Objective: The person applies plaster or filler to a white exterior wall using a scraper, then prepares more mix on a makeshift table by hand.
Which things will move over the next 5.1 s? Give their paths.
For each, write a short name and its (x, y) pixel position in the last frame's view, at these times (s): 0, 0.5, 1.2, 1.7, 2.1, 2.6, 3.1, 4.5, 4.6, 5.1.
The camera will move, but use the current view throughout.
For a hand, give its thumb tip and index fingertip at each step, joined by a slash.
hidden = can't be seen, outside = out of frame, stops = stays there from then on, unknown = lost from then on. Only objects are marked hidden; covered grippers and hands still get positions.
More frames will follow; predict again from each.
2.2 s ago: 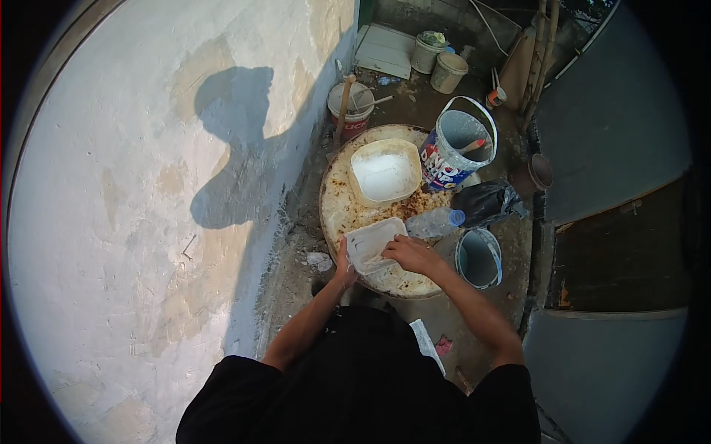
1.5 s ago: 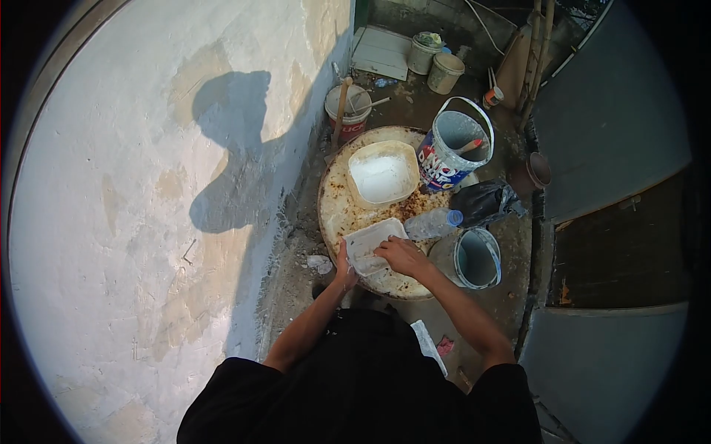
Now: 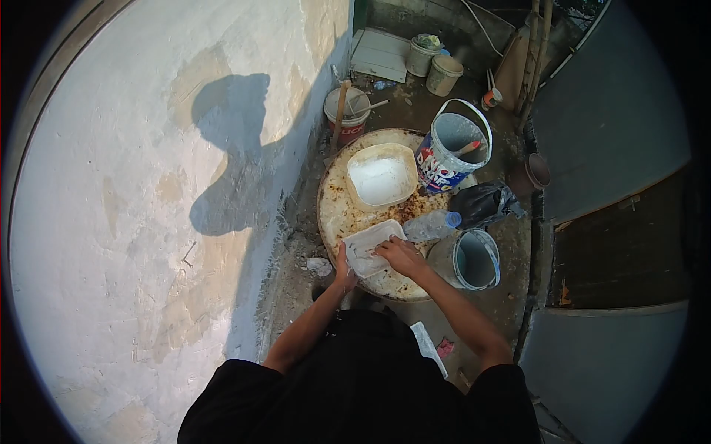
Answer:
red plaster-covered scraper: (377, 253) (374, 257) (383, 252) (395, 242) (394, 251) (384, 272) (395, 281) (399, 276) (400, 276) (405, 251)
right hand: (388, 255)/(378, 251) (384, 261)/(377, 257) (390, 256)/(384, 252) (401, 248)/(402, 247) (397, 257)/(398, 259) (397, 286)/(398, 280) (408, 294)/(407, 288) (403, 300)/(403, 293) (406, 300)/(405, 293) (411, 258)/(409, 248)

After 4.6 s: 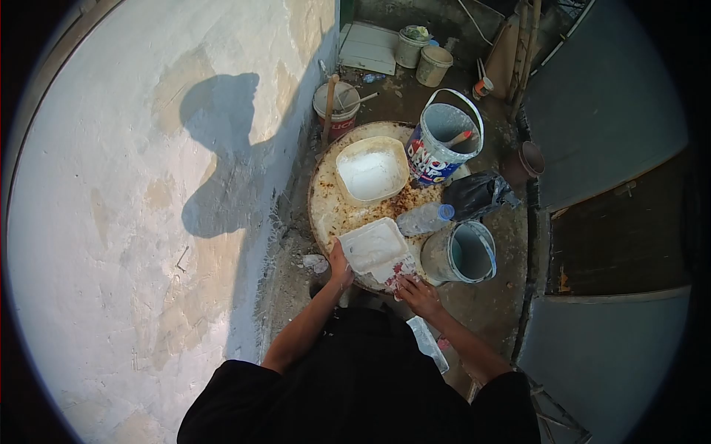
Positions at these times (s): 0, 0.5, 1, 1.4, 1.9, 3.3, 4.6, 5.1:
white rectangular plastic mixing tray: (373, 244) (372, 248) (368, 247) (367, 246) (363, 247) (334, 245) (316, 245) (330, 243)
red plaster-covered scraper: (394, 271) (399, 246) (383, 241) (367, 259) (345, 260) (324, 244) (312, 246) (332, 251)
left hand: (335, 237)/(354, 234) (338, 240)/(356, 238) (332, 242)/(353, 239) (328, 242)/(352, 236) (324, 242)/(349, 237) (292, 248)/(324, 237) (275, 250)/(307, 236) (288, 245)/(321, 234)
right hand: (402, 295)/(401, 288) (404, 253)/(402, 243) (398, 246)/(390, 238) (381, 261)/(370, 257) (361, 259)/(351, 258) (341, 249)/(332, 245) (328, 248)/(318, 247) (347, 251)/(336, 249)

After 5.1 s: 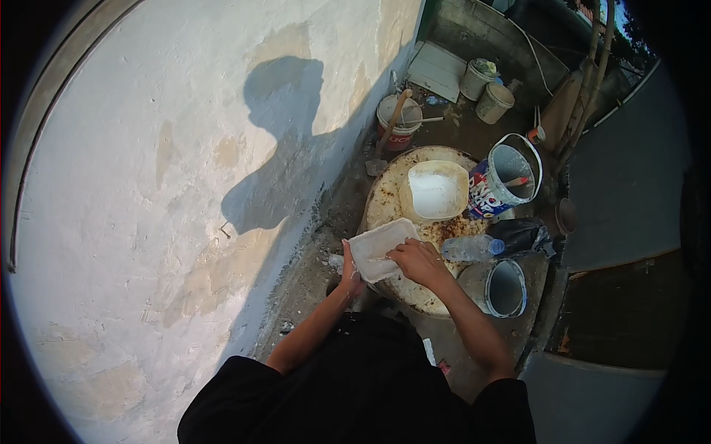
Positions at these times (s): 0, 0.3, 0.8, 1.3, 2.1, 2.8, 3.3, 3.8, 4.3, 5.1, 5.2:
white rectangular plastic mixing tray: (383, 249) (396, 253) (408, 258) (408, 259) (379, 251) (371, 253) (385, 257) (389, 266) (384, 271) (379, 269) (374, 267)
red plaster-covered scraper: (388, 256) (397, 262) (400, 261) (412, 267) (394, 276) (386, 279) (398, 282) (409, 282) stops
pale yellow tub of white powder: (438, 190) (438, 190) (438, 190) (438, 190) (438, 190) (430, 189) (427, 199) (423, 228) (422, 234) stops
left hand: (343, 240)/(376, 237) (357, 240)/(388, 241) (369, 242)/(398, 244) (374, 243)/(399, 245) (338, 241)/(369, 239) (329, 241)/(359, 240) (348, 236)/(376, 239) (362, 234)/(387, 235) stops
right hand: (402, 260)/(392, 256) (408, 267)/(399, 262) (413, 268)/(403, 263) (424, 274)/(417, 267) (431, 258)/(440, 248) (440, 210)/(437, 213) (442, 217)/(477, 191) (428, 242)/(459, 217) (421, 249)/(462, 218) (423, 242)/(459, 220) (422, 242)/(459, 220)

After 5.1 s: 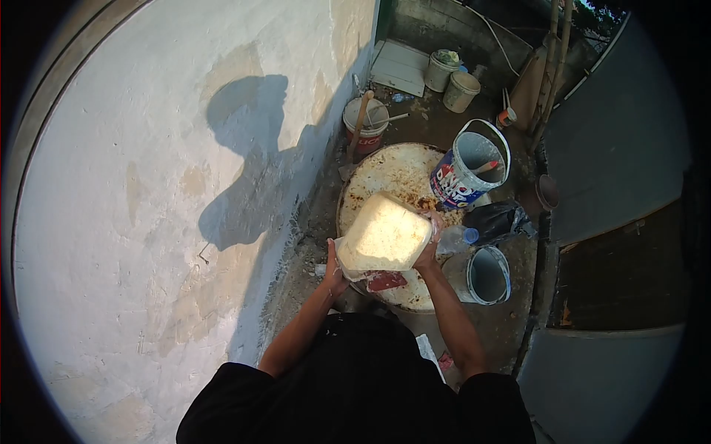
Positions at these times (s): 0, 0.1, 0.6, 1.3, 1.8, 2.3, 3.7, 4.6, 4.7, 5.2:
white rectangular plastic mixing tray: (357, 274) (351, 273) (342, 255) (350, 263) (359, 254) (360, 258) (376, 259) stops
red plaster-covered scraper: (386, 281) (385, 281) (384, 281) (384, 278) (374, 278) (373, 283) (378, 269) (372, 260) (373, 263) (382, 267)
pale yellow tub of white powder: (386, 234) (386, 235) (386, 237) (389, 231) (398, 193) (400, 189) (405, 193) stops
left hand: (330, 240)/(358, 236) (329, 239)/(358, 237) (328, 238)/(357, 236) (328, 237)/(358, 235) (318, 242)/(347, 240) (318, 247)/(347, 246) (336, 245)/(367, 245) (336, 247)/(366, 246) (337, 247)/(367, 246) (342, 247)/(371, 248)
right hand: (393, 242)/(425, 215) (392, 242)/(424, 215) (390, 249)/(412, 217) (391, 244)/(413, 214) (413, 206)/(425, 200) (413, 199)/(412, 208) (393, 272)/(380, 265) (393, 264)/(372, 258) (390, 266)/(372, 262) (401, 271)/(385, 265)

